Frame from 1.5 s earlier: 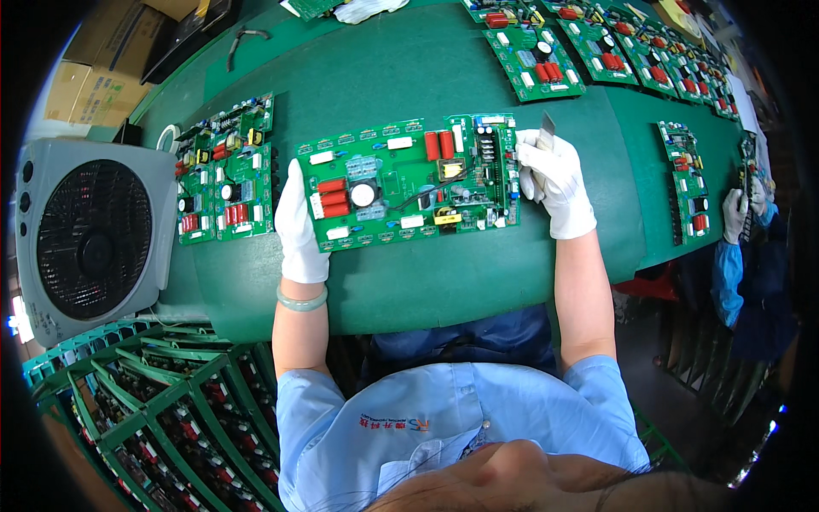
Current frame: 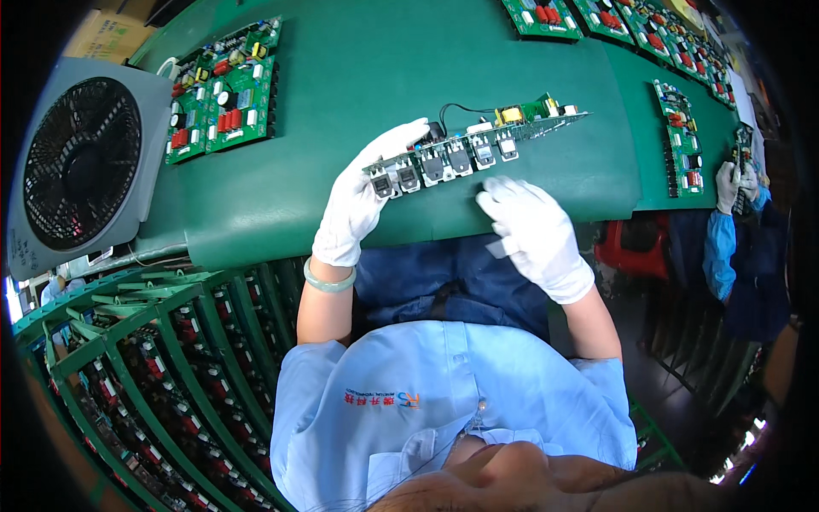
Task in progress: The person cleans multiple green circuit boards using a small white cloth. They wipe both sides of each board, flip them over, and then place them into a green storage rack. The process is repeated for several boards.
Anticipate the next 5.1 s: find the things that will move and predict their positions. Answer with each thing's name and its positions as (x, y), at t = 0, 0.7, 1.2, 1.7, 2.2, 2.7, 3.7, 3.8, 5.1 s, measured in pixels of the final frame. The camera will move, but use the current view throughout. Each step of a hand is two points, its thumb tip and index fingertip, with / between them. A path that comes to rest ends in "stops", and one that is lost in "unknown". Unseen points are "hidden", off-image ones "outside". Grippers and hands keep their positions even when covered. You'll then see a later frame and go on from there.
green circuit board: (473, 141) (469, 145) (462, 139) (463, 131) (488, 154) stops
small flat metal blade tool: (503, 247) (457, 245) (420, 262) (439, 281) (526, 230) (516, 210) (498, 221) (500, 219) (476, 223)
left hand: (396, 174)/(414, 129) (384, 179)/(425, 141) (380, 163)/(418, 135) (392, 160)/(417, 128) (416, 196)/(444, 158) (411, 188)/(439, 154) (417, 197)/(443, 156) (417, 198)/(444, 156) (411, 199)/(440, 160)
right hand: (501, 231)/(494, 195) (473, 231)/(454, 193) (439, 247)/(416, 201) (440, 256)/(412, 218) (513, 241)/(520, 210) (507, 209)/(520, 177) (490, 218)/(497, 190) (488, 220)/(495, 192) (471, 227)/(473, 205)

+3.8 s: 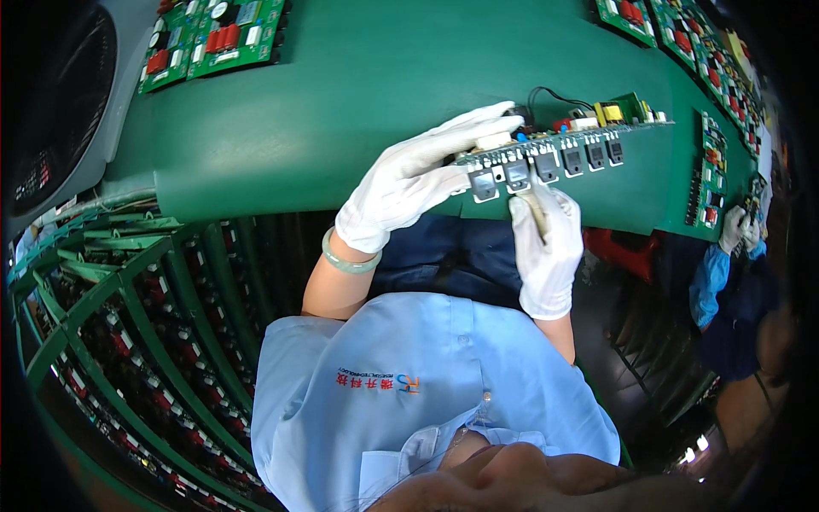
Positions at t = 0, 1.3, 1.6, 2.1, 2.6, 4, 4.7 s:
green circuit board: (563, 143) (564, 144) (564, 151) (525, 100) (557, 154) (521, 143) (518, 142)
small flat metal blade tool: (535, 209) (508, 207) (526, 217) (552, 224) (632, 239) (476, 242) (544, 257)
left hand: (470, 178)/(501, 128) (456, 174)/(497, 133) (456, 187)/(489, 136) (425, 144)/(441, 91) (490, 286)/(509, 246) (442, 147)/(432, 68) (445, 146)/(420, 61)
right hand: (521, 205)/(536, 177) (499, 208)/(510, 187) (512, 219)/(531, 193) (512, 234)/(546, 185) (593, 222)/(617, 182) (492, 227)/(484, 178) (542, 236)/(550, 192)

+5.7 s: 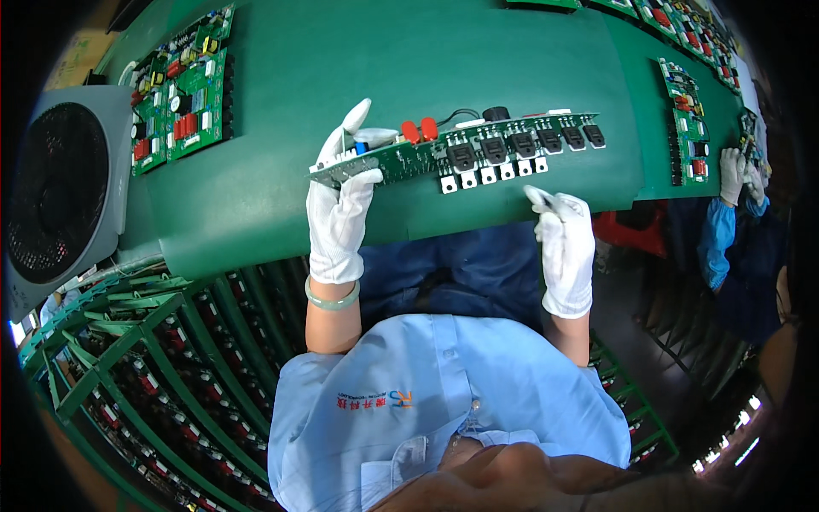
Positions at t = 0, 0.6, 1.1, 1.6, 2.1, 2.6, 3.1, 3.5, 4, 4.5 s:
green circuit board: (458, 146) (456, 147) (457, 149) (455, 148) (455, 150) (454, 151) (463, 153) (481, 176) (448, 186) (434, 185)
small flat metal blade tool: (548, 202) (461, 180) (464, 186) (459, 183) (463, 186) (459, 183) (540, 208) (607, 232) (514, 225) (493, 220)
left hand: (375, 167)/(357, 105) (387, 174)/(372, 106) (384, 173)/(375, 109) (379, 172)/(373, 107) (384, 171)/(375, 108) (382, 172)/(373, 105) (384, 180)/(365, 117) (451, 269)/(405, 220) (490, 291)/(474, 265) (482, 287)/(471, 266)
right hand: (539, 214)/(542, 188) (479, 196)/(477, 173) (484, 205)/(477, 182) (484, 199)/(474, 177) (486, 203)/(475, 178) (478, 194)/(475, 174) (536, 215)/(537, 200) (594, 225)/(611, 213) (504, 220)/(522, 195) (488, 220)/(509, 190)

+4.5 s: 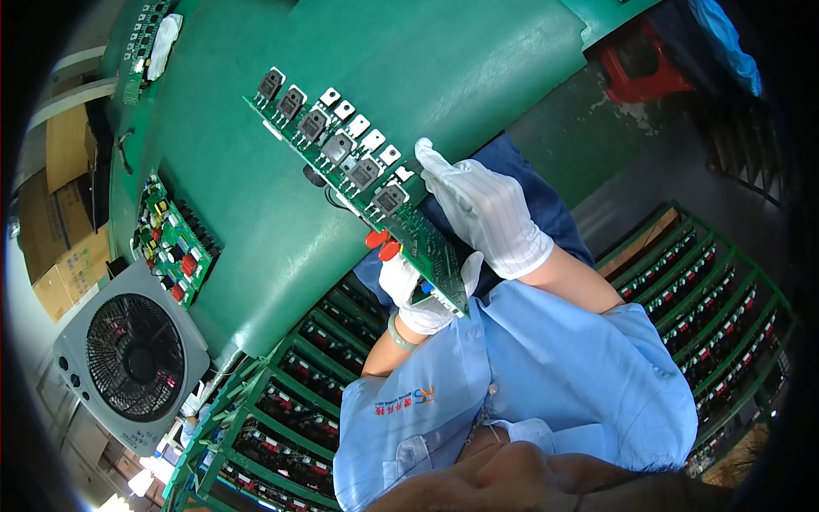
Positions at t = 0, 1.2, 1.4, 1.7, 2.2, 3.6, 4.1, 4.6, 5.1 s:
green circuit board: (362, 192) (373, 179) (374, 179) (368, 180) stops
small flat metal blade tool: (438, 183) (436, 201) (450, 172) (444, 184) (445, 186) (445, 186) (446, 184) (447, 186) (454, 176)
right hand: (438, 183)/(428, 147) (435, 195)/(420, 161) (455, 176)/(443, 143) (453, 186)/(439, 152) (450, 185)/(438, 159) (450, 189)/(443, 163) (453, 188)/(444, 162) (450, 189)/(441, 164) (460, 179)/(451, 152)

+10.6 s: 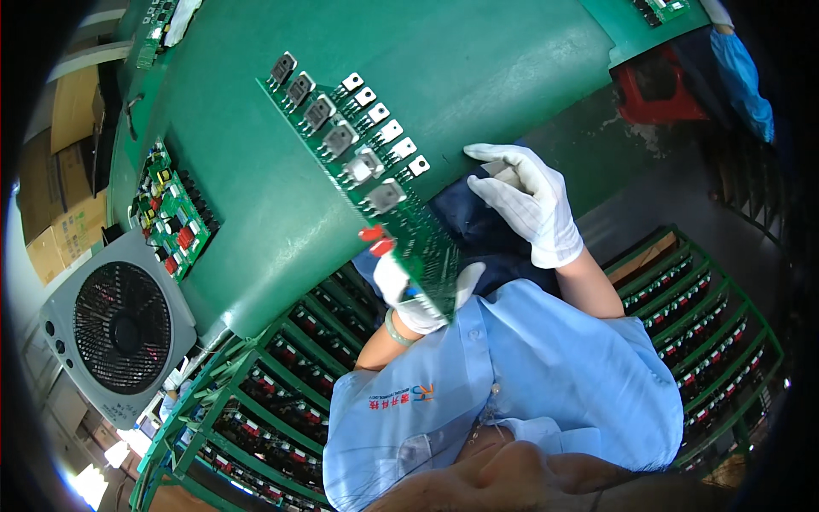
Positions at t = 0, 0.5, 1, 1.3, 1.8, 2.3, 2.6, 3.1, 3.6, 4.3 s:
green circuit board: (371, 182) (296, 186) (297, 186) (307, 186) (255, 91) (253, 93) (255, 97) (270, 93) (269, 83) (285, 76)
small flat metal blade tool: (502, 174) (394, 192) (350, 209) (497, 91) outside outside outside outside outside outside
left hand: (472, 261)/(441, 245) (284, 272)/(288, 243) (286, 269)/(290, 244) (277, 270)/(278, 244) (187, 169)/(188, 138) (164, 171)/(191, 114) (168, 169)/(182, 125) (179, 166)/(189, 130) (238, 154)/(174, 129) (184, 146)/(217, 97)
right hand: (487, 182)/(478, 165) (399, 197)/(380, 171) (365, 213)/(363, 192) (462, 104)/(456, 81) outside outside/(342, 0) outside/(349, 1) outside outside outside

